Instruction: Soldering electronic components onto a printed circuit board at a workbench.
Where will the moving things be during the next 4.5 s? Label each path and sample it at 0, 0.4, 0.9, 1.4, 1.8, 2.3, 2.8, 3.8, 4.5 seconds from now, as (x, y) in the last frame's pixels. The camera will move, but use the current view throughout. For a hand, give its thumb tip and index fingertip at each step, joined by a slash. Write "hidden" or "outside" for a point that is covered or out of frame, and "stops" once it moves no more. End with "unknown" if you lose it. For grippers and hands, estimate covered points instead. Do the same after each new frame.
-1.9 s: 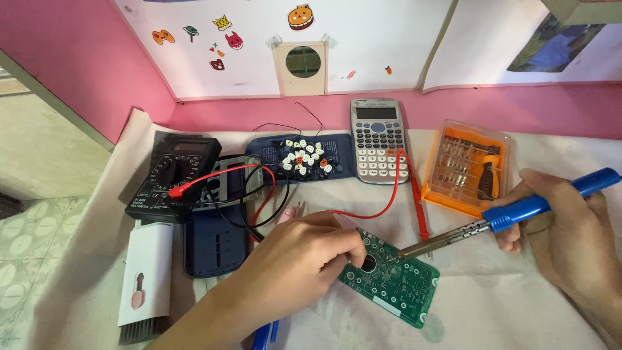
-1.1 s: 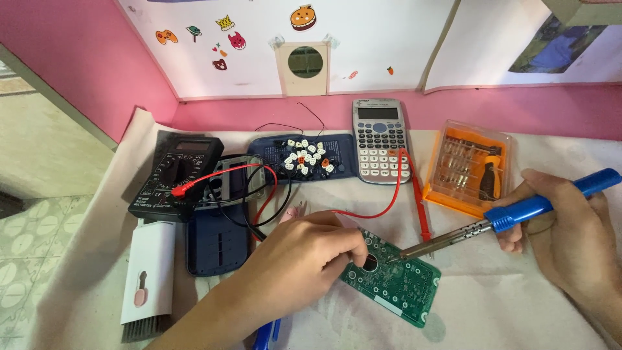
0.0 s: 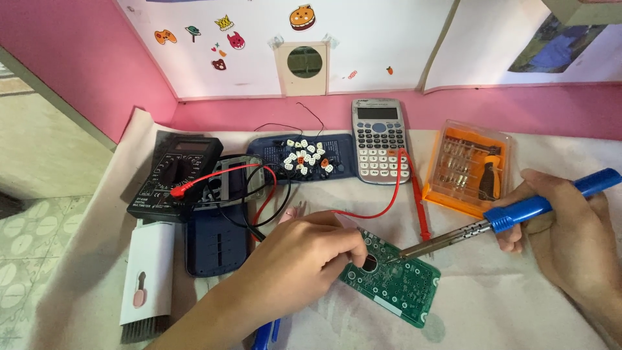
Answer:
blue-handled soldering iron: (502, 218) (502, 218) (502, 219) (504, 217) (502, 210) (485, 226) (478, 237) stops
left hand: (343, 256)/(354, 265) (343, 257)/(354, 264) (346, 254)/(353, 265) (344, 252)/(354, 260) (333, 267)/(346, 271) (333, 268)/(341, 264) stops
right hand: (527, 172)/(497, 213) (528, 172)/(498, 212) (528, 173)/(496, 212) (531, 172)/(496, 210) (526, 167)/(499, 205) (509, 180)/(475, 216) (496, 188)/(473, 229) (493, 189)/(467, 230) (492, 191)/(467, 229)

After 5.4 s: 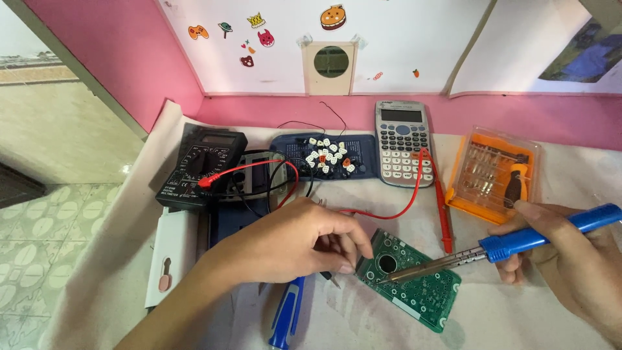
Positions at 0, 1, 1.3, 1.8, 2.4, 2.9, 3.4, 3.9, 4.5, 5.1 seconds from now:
blue-handled soldering iron: (499, 247) (501, 244) (499, 248) (500, 247) (503, 248) (502, 248) (505, 245) (518, 239) (513, 242) (511, 243)
left hand: (351, 270)/(367, 261) (350, 271)/(367, 262) (351, 270)/(367, 264) (349, 268)/(368, 264) (360, 272)/(369, 265) (355, 273)/(369, 266) (357, 274)/(369, 266) (367, 272)/(372, 260) stops
right hand: (517, 199)/(490, 240) (523, 198)/(496, 236) (517, 198)/(492, 242) (516, 196)/(498, 239) (522, 198)/(500, 244) (518, 199)/(497, 246) (524, 196)/(504, 240) (542, 194)/(516, 234) (537, 195)/(506, 235) (537, 198)/(504, 238)

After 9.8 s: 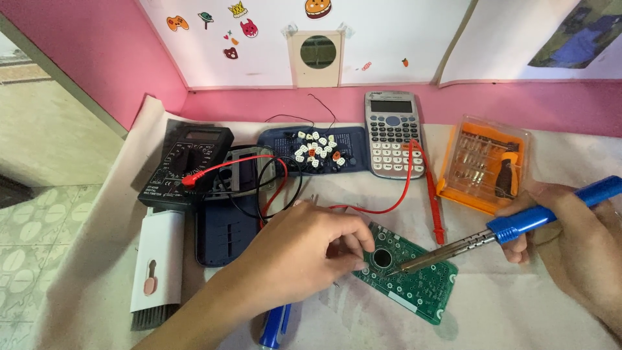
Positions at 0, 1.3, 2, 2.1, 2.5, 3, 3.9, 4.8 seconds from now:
blue-handled soldering iron: (505, 228) (512, 227) (512, 229) (511, 229) (512, 228) (512, 229) (521, 227) (522, 226)
left hand: (358, 264)/(366, 256) (372, 274)/(378, 265) (366, 268)/(378, 267) (362, 266)/(378, 267) (365, 266)/(377, 267) (365, 266)/(378, 267) (379, 275)/(382, 270) (384, 277)/(382, 269)
right hand: (527, 180)/(500, 220) (534, 180)/(508, 220) (532, 179)/(508, 220) (531, 178)/(506, 223) (532, 178)/(507, 223) (532, 179)/(508, 223) (544, 178)/(518, 221) (544, 176)/(520, 217)

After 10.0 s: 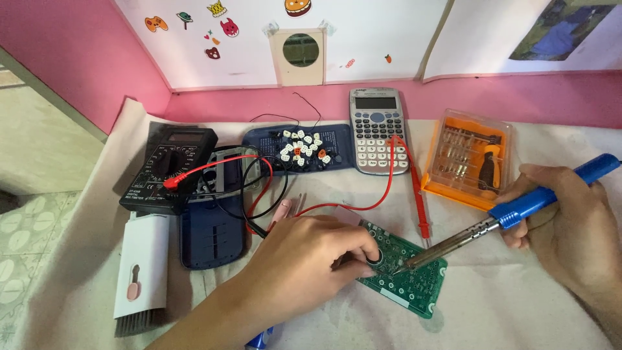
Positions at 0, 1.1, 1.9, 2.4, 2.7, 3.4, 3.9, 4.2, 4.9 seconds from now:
blue-handled soldering iron: (507, 214) (530, 197) (518, 194) (511, 198) stops
left hand: (369, 271)/(368, 266) (373, 238)/(386, 245) (359, 232)/(374, 236) stops
right hand: (524, 166)/(503, 204) (555, 145)/(538, 192) (545, 142)/(527, 195) (537, 145)/(513, 193) (536, 145)/(514, 196) (537, 146)/(513, 194) (536, 144)/(511, 193) (535, 146)/(515, 197) (535, 146)/(516, 197)

